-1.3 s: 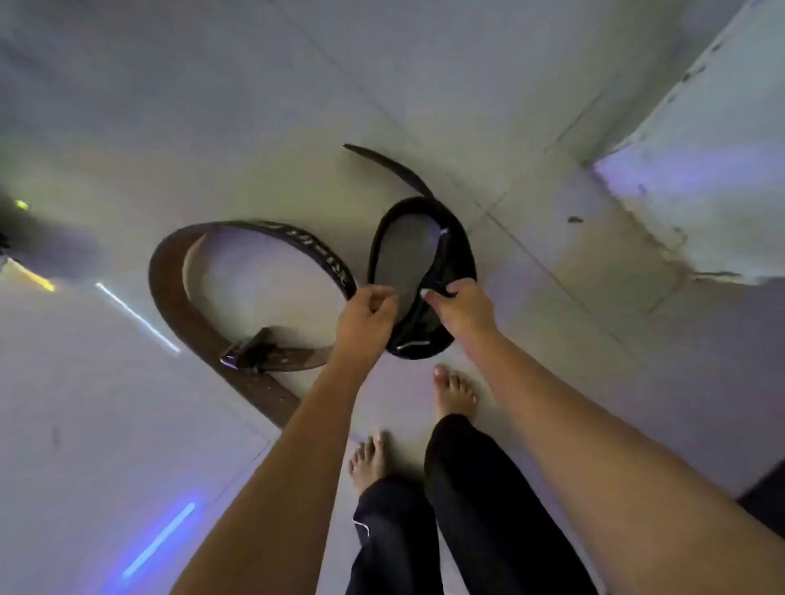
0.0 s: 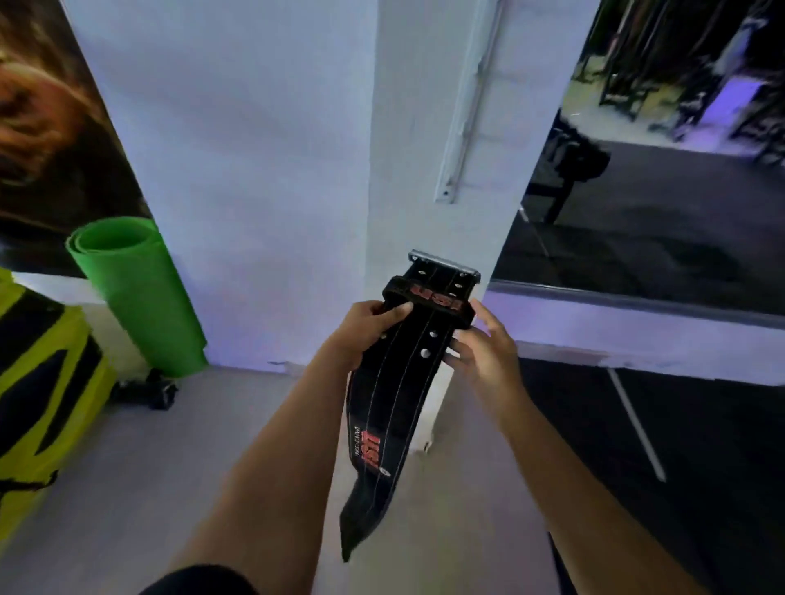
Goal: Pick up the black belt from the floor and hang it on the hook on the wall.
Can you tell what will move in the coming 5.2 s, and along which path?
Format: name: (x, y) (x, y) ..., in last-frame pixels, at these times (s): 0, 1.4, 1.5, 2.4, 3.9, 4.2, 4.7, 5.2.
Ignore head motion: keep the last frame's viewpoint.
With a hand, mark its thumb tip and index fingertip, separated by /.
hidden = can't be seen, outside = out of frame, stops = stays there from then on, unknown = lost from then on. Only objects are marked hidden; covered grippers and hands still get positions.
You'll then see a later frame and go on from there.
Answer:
black USI weightlifting belt: (390, 399) (618, 117) (622, 119) (613, 133) (645, 168) (630, 174) (643, 185) (628, 193)
left hand: (411, 308)/(407, 323) (705, 13)/(671, 26) (685, 68)/(657, 70) (612, 194)/(605, 181) outside outside outside unknown
right hand: (454, 332)/(467, 301) outside outside outside (684, 214)/(697, 170) (633, 283)/(635, 239) outside outside

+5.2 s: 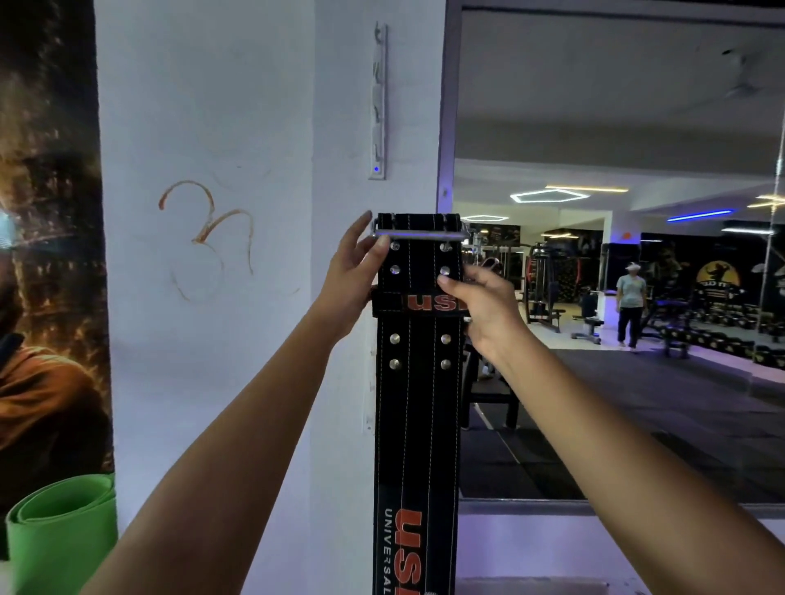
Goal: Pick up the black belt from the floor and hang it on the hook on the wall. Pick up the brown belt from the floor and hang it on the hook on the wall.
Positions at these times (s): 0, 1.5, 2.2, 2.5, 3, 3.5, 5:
black USI weightlifting belt: (418, 436) (381, 295) (376, 286) (370, 293) (368, 358) stops
left hand: (385, 236)/(384, 219) (357, 139)/(363, 157) (358, 153)/(360, 168) (359, 174)/(361, 185) (360, 238)/(338, 244) (332, 356)/(325, 369) outside
right hand: (434, 280)/(437, 267) (405, 146)/(395, 159) (393, 154)/(388, 165) (390, 172)/(394, 179) (390, 248)/(394, 257) (368, 360)/(375, 360) outside

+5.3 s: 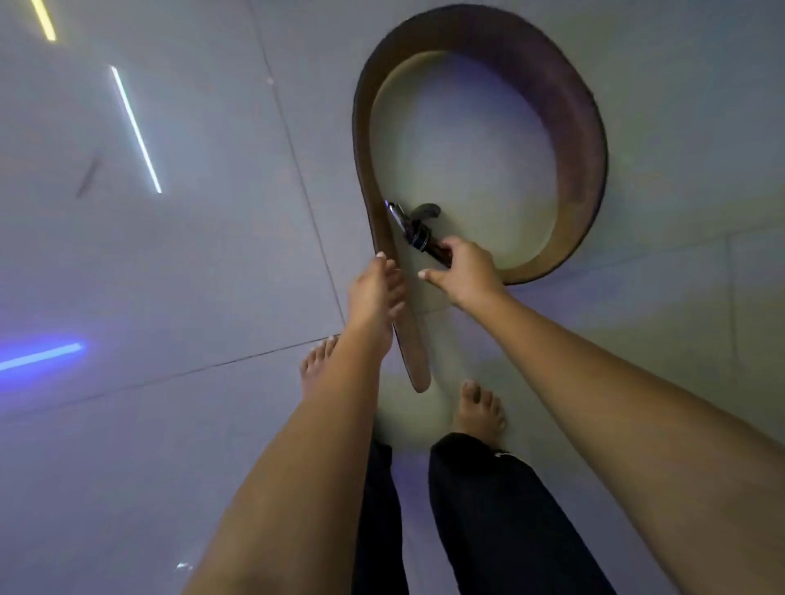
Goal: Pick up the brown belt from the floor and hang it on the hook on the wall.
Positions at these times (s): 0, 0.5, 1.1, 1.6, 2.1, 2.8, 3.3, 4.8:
brown and black Rishi Fitness belt: (491, 37) outside hidden hidden hidden hidden hidden hidden
left hand: (386, 259)/(405, 267) (490, 151)/(493, 191) unknown
right hand: (418, 270)/(437, 246) (585, 169)/(556, 174) unknown

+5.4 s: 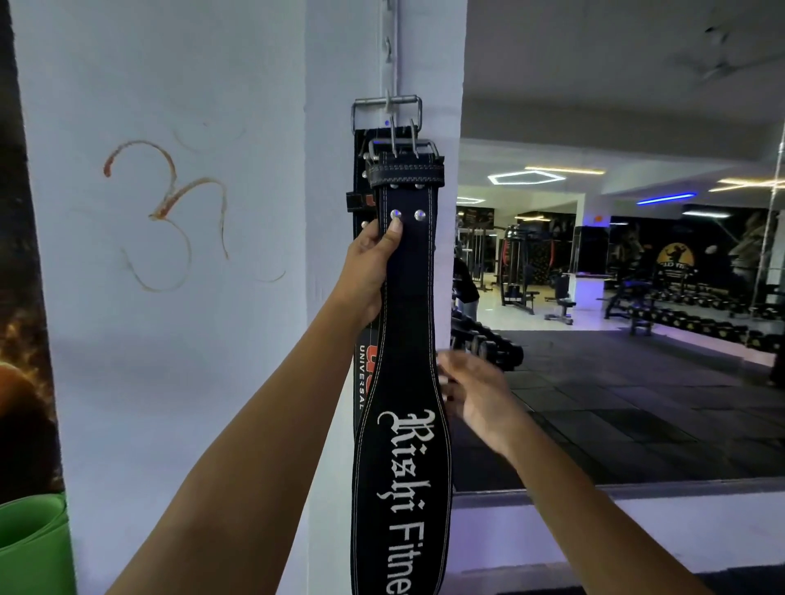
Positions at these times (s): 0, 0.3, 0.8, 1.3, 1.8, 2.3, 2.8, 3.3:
brown and black Rishi Fitness belt: (405, 411) (401, 415) (387, 403) (390, 314) (391, 234) (393, 223) (394, 227) (389, 248)
left hand: (401, 221)/(415, 222) (402, 245)/(417, 248) (368, 173)/(378, 187) (357, 103)/(365, 114) (370, 46)/(377, 64) (367, 65)/(365, 65) (367, 64)/(369, 73) (386, 110)/(378, 115)
right hand: (436, 359)/(431, 360) (435, 195)/(443, 202) (401, 197)/(412, 180) (393, 113)/(398, 101) (401, 58)/(400, 71) (402, 65)/(406, 68) (398, 64)/(405, 75) (394, 121)/(399, 115)

